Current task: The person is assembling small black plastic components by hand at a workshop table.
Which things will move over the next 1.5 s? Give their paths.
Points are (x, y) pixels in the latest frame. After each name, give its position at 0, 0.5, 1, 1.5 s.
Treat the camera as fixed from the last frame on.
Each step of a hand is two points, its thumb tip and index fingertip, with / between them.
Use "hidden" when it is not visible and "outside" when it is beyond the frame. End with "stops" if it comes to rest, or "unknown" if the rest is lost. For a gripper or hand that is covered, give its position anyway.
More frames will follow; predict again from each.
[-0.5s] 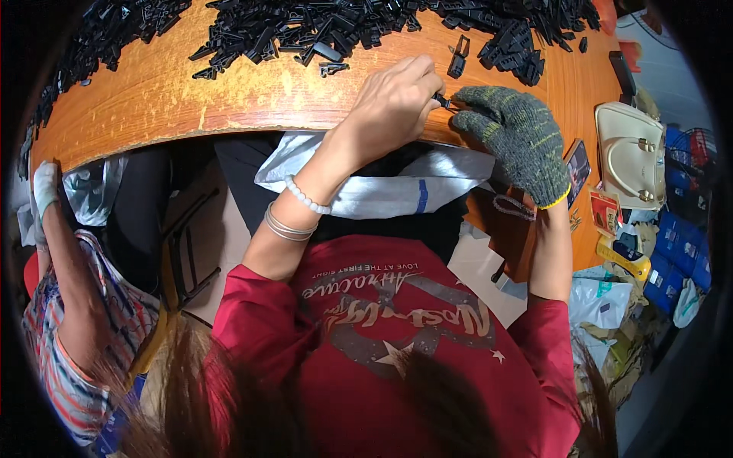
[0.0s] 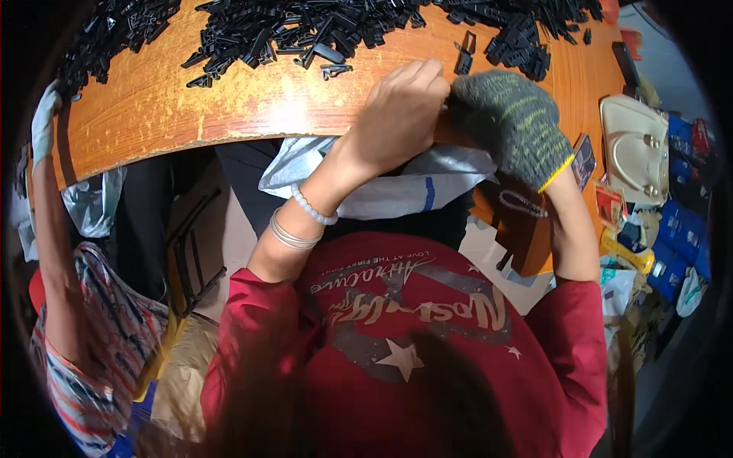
black plastic clip with wire loop: (461, 112) (470, 123) (466, 153) hidden
left hand: (437, 104)/(437, 95) (438, 112)/(447, 107) (451, 145)/(448, 138) (409, 234)/(394, 215)
right hand: (461, 119)/(465, 103) (477, 140)/(476, 111) (470, 168)/(464, 143) (459, 209)/(466, 169)

